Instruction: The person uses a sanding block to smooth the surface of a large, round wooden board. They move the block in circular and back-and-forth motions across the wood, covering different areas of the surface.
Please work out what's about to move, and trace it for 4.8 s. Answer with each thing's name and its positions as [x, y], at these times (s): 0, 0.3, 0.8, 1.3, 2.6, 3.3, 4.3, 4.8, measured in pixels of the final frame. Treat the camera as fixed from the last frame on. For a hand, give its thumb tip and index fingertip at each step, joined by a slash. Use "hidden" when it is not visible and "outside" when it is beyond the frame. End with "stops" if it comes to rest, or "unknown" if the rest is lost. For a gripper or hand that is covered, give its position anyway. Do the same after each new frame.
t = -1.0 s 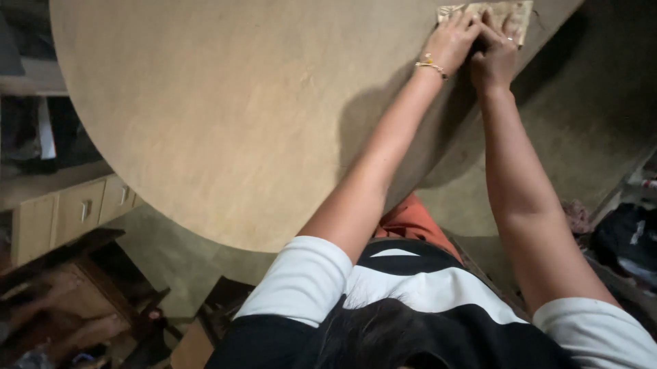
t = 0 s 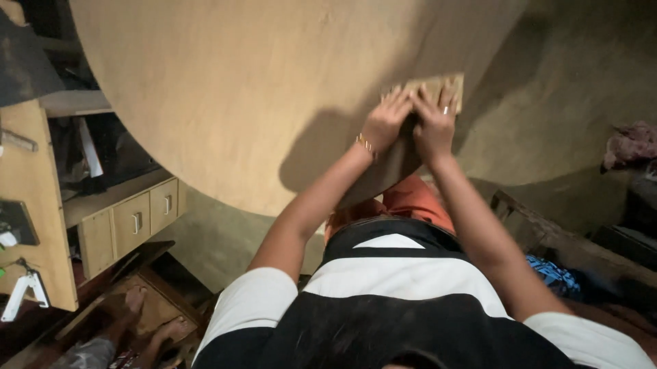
wooden sanding block: [423, 97] outside [406, 86] [369, 129] [316, 154] outside [236, 118] [243, 25]
left hand: [401, 108]/[414, 99] [419, 6]/outside [388, 105]/[396, 94] [356, 143]/[362, 135] [306, 168]/[308, 159] [291, 7]/outside [228, 124]/[229, 114] [241, 32]/[244, 14]
right hand: [421, 123]/[411, 93] [441, 17]/outside [405, 111]/[392, 87] [371, 150]/[355, 129] [320, 173]/[303, 153] [305, 21]/outside [230, 136]/[214, 113] [234, 52]/[219, 21]

